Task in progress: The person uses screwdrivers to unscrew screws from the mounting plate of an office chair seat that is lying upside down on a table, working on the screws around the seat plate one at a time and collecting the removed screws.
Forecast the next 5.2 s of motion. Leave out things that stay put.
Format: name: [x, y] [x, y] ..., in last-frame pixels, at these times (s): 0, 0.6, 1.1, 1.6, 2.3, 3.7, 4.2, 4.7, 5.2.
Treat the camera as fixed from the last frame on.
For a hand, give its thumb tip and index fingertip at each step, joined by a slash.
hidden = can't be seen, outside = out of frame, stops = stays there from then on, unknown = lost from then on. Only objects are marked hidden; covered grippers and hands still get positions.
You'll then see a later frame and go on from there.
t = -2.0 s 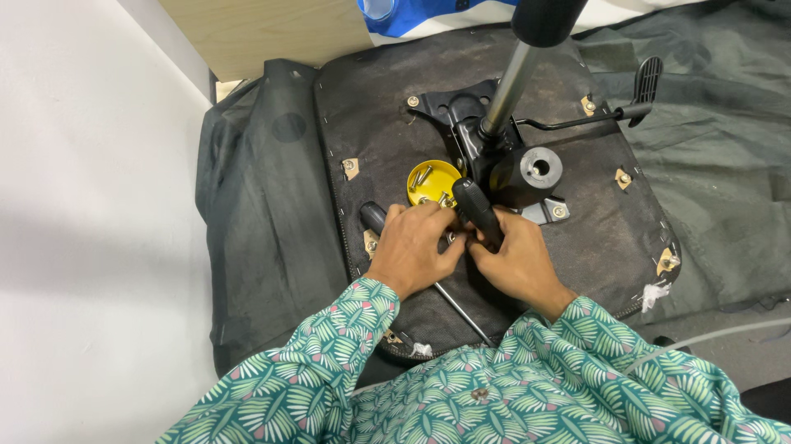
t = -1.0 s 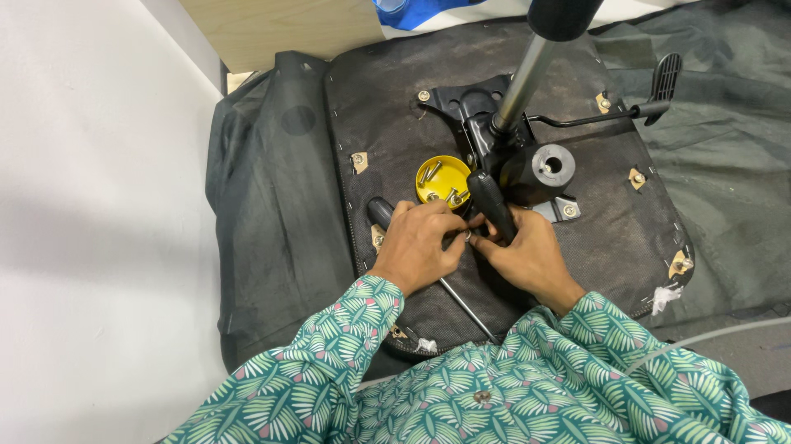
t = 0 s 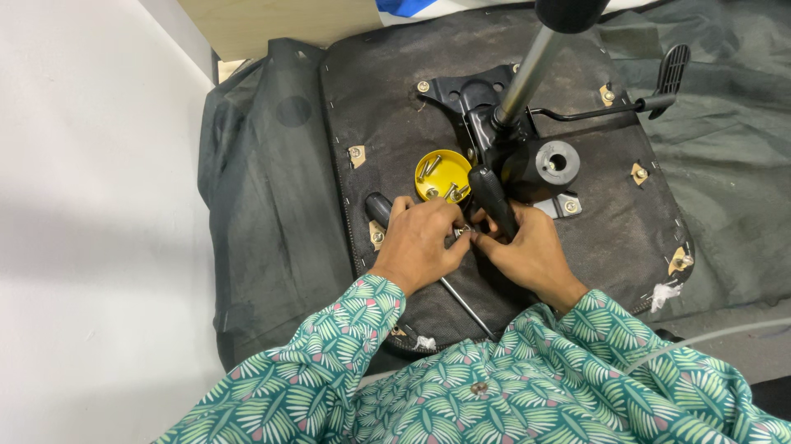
small metal screw: [460, 231] [461, 231] [473, 230] [468, 229] [461, 226] [451, 216] hidden hidden hidden
left hand: [468, 238]/[458, 231] [468, 239]/[466, 223] [472, 240]/[466, 219] [469, 236]/[468, 225] [468, 233]/[453, 221] [457, 223]/[449, 216] [436, 208]/[431, 197] [450, 185]/[423, 143] [459, 197]/[450, 205]
right hand: [477, 240]/[483, 228] [477, 240]/[484, 229] [484, 242]/[497, 234] [482, 240]/[503, 236] [476, 243]/[474, 224] [462, 218]/[491, 223] [465, 209]/[494, 222] [463, 208]/[478, 209] [462, 212]/[470, 188]

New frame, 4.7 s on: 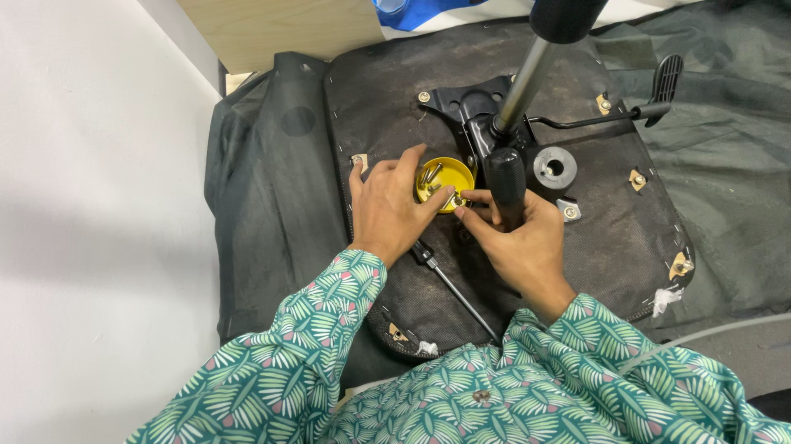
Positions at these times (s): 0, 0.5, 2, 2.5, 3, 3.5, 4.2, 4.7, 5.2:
black-handled screwdriver: [512, 220] [505, 215] [401, 206] [369, 217] [380, 182] [383, 217] [384, 227] [384, 228] [389, 216]
left hand: [449, 188]/[422, 148] [458, 200]/[450, 208] [374, 248]/[371, 238] [374, 240]/[367, 237] [374, 244]/[368, 237] [365, 251]/[374, 238] [374, 243]/[372, 233] [372, 244]/[368, 238] [373, 242]/[365, 238]
right hand: [462, 210]/[477, 212] [462, 215]/[469, 191] [368, 213]/[381, 216] [342, 230]/[362, 216] [360, 202]/[357, 189] [376, 242]/[387, 231] [382, 241]/[385, 233] [379, 242]/[382, 232] [378, 235]/[393, 224]

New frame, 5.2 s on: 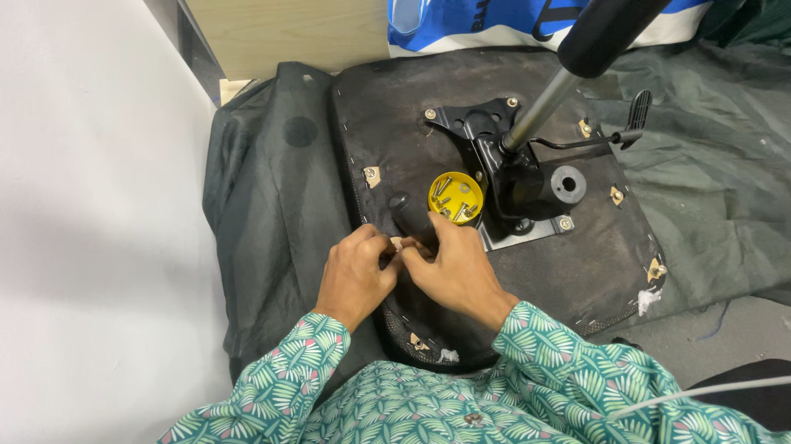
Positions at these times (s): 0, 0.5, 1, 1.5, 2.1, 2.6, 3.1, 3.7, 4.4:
black-handled screwdriver: [419, 229] [470, 185] [442, 204] [435, 213] [449, 205] [487, 180] [453, 220] [432, 233] [441, 238]
black-handled screwdriver with shiny shaft: [481, 315] [481, 315] [481, 315] [481, 315] [481, 315] [481, 315] [440, 261] [422, 244] [455, 186]
left hand: [400, 255]/[391, 250] [401, 251]/[395, 245] [401, 254]/[396, 245] [403, 252]/[398, 247] [402, 256]/[399, 242] [410, 232]/[396, 246] [410, 197]/[375, 216] [379, 179]/[369, 212] [396, 249]/[394, 244]
right hand: [410, 248]/[421, 238] [454, 182]/[459, 175] [418, 210]/[426, 195] [406, 224]/[423, 205] [428, 223]/[435, 187] [465, 176]/[473, 163] [447, 232]/[458, 194] [433, 236]/[432, 227] [447, 179]/[442, 177]

